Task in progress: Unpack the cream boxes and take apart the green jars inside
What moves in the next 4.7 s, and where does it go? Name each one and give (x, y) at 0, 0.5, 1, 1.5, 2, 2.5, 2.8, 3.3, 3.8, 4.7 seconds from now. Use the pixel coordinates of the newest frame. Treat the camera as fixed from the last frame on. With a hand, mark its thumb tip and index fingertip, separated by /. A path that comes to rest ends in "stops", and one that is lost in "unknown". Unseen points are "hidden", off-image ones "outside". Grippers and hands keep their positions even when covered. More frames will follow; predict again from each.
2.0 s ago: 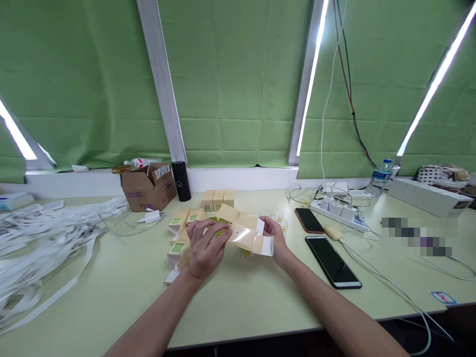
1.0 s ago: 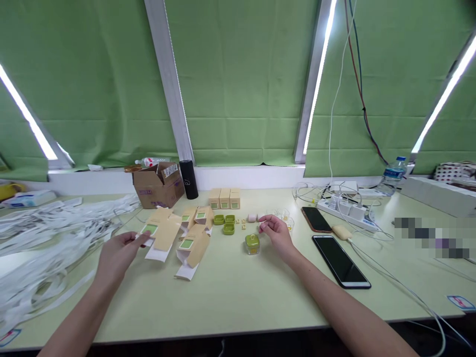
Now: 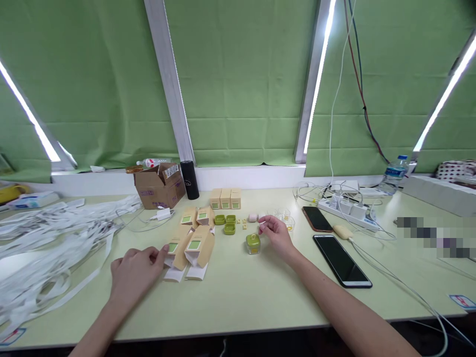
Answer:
green jar lid: (253, 240) (253, 240) (254, 238) (247, 224) (255, 218) (259, 216) (254, 218) (252, 226) (255, 230) (248, 229)
clear jar base: (254, 249) (254, 249) (255, 247) (252, 226) (257, 228) (260, 227) (257, 227) (259, 227) (260, 229) (253, 228)
left hand: (167, 249)/(161, 263) (236, 246)/(236, 228) (252, 246)/(253, 234) (247, 222)/(244, 222) (238, 218)/(244, 220) (242, 222)/(244, 223) (244, 223)/(245, 222) (246, 229)/(245, 226) (246, 233)/(251, 234) (241, 229)/(244, 233)
right hand: (259, 225)/(259, 223) (263, 225)/(262, 222) (264, 224)/(262, 221) (250, 240)/(252, 223) (260, 223)/(256, 221) (264, 221)/(266, 216) (262, 222)/(260, 214) (255, 239)/(256, 220) (259, 235)/(256, 221) (250, 240)/(250, 219)

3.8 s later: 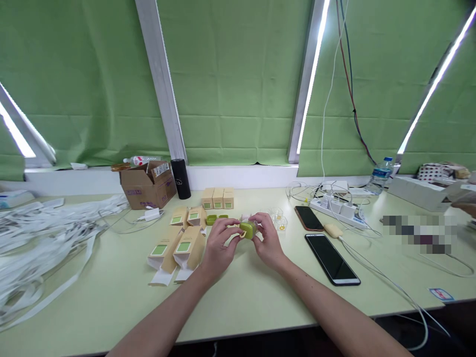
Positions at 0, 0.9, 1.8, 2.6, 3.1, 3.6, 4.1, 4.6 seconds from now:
green jar lid: (247, 230) (240, 230) (225, 221) stops
clear jar base: (253, 229) (246, 229) (247, 226) (278, 208) (270, 219) (269, 219) stops
left hand: (238, 234)/(244, 234) (234, 230)/(236, 234) (222, 215)/(217, 221) stops
right hand: (251, 236)/(249, 222) (242, 241)/(243, 219) (248, 236)/(248, 216) (276, 211)/(279, 201) (270, 225)/(270, 214) (271, 225)/(271, 214) (283, 229)/(279, 212) (282, 227)/(277, 213)

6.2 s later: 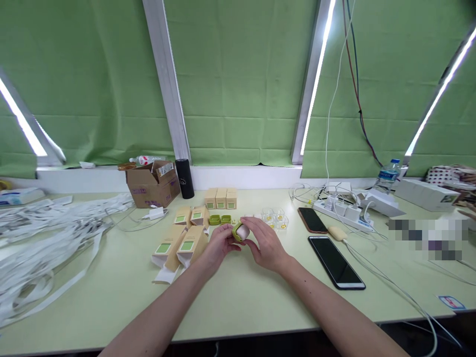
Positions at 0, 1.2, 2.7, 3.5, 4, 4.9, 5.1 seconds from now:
white inner jar cup: (243, 232) (248, 229) (247, 229) (246, 229) (245, 229) (251, 227) (252, 225)
left hand: (238, 230)/(235, 232) (243, 230)/(243, 222) stops
right hand: (248, 239)/(241, 222) (248, 235)/(246, 222) (250, 235)/(242, 222) (248, 234)/(240, 222) (246, 233)/(240, 222) (252, 229)/(246, 223) (254, 226)/(249, 221)

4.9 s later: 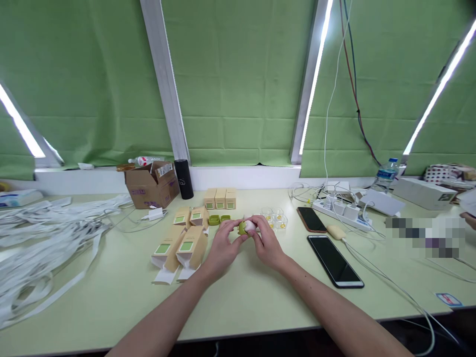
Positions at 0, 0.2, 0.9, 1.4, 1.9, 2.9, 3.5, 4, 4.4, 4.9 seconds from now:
green jar lid: (242, 228) (243, 229) (239, 224) (237, 222) (233, 219) stops
white inner jar cup: (250, 227) (251, 225) (265, 213) (262, 217) (255, 218) (248, 225) stops
left hand: (245, 233)/(244, 223) (245, 234)/(244, 223) (239, 228)/(234, 218) (237, 226)/(231, 217) (233, 222)/(227, 215) (232, 222)/(226, 215) (232, 223)/(226, 215) (232, 222)/(226, 215) (232, 223)/(226, 214) (234, 227)/(229, 213)
right hand: (251, 229)/(246, 223) (253, 226)/(248, 221) (269, 212)/(264, 211) (257, 223)/(261, 208) (257, 223)/(257, 210) (254, 228)/(246, 226) (254, 229)/(246, 221) (263, 231)/(257, 223) (262, 229)/(258, 222) (263, 229)/(256, 217)

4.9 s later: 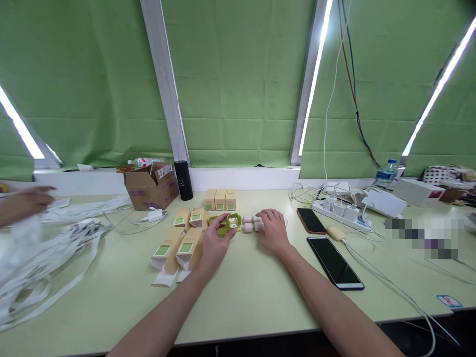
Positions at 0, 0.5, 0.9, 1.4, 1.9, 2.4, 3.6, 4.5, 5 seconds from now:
green jar lid: (234, 220) (236, 220) (243, 225) stops
left hand: (235, 228)/(229, 215) (240, 228)/(233, 217) (242, 228)/(244, 233) (236, 226)/(239, 221) (236, 229)/(238, 224) (236, 228)/(238, 225) (237, 231)/(236, 232) (239, 231)/(236, 222) (241, 234)/(241, 220)
right hand: (263, 230)/(256, 218) (243, 236)/(244, 217) (244, 234)/(246, 218) (243, 235)/(245, 219) (242, 235)/(242, 219) (241, 235)/(241, 219) (240, 238)/(239, 222) (241, 234)/(238, 218) (249, 238)/(242, 215)

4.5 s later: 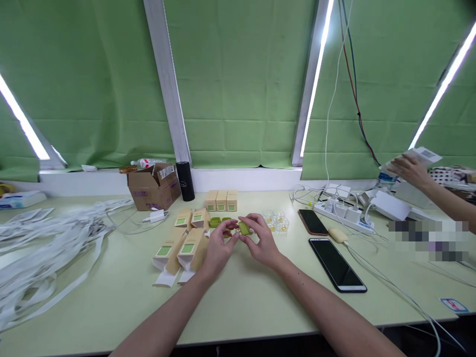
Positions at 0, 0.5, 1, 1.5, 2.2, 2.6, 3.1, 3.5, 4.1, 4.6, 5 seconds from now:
green jar lid: (244, 228) (245, 229) (242, 227) (243, 231) (243, 231) (244, 230) (244, 229) (240, 227) (231, 217) (216, 215) (211, 210)
left hand: (240, 232)/(237, 223) (242, 235)/(242, 221) (240, 235)/(238, 222) (241, 237)/(242, 226) (241, 237)/(243, 225) (241, 236)/(243, 224) (241, 235)/(242, 223) (238, 232)/(237, 220) (229, 218)/(227, 222) (212, 219)/(218, 217) (212, 213)/(213, 219)
right hand: (243, 235)/(239, 219) (250, 239)/(243, 216) (253, 233)/(246, 220) (251, 231)/(243, 230) (251, 228)/(245, 232) (251, 229)/(247, 235) (250, 232)/(247, 238) (249, 233)/(246, 239) (254, 226)/(250, 230) (252, 225)/(249, 229) (240, 228)/(237, 230)

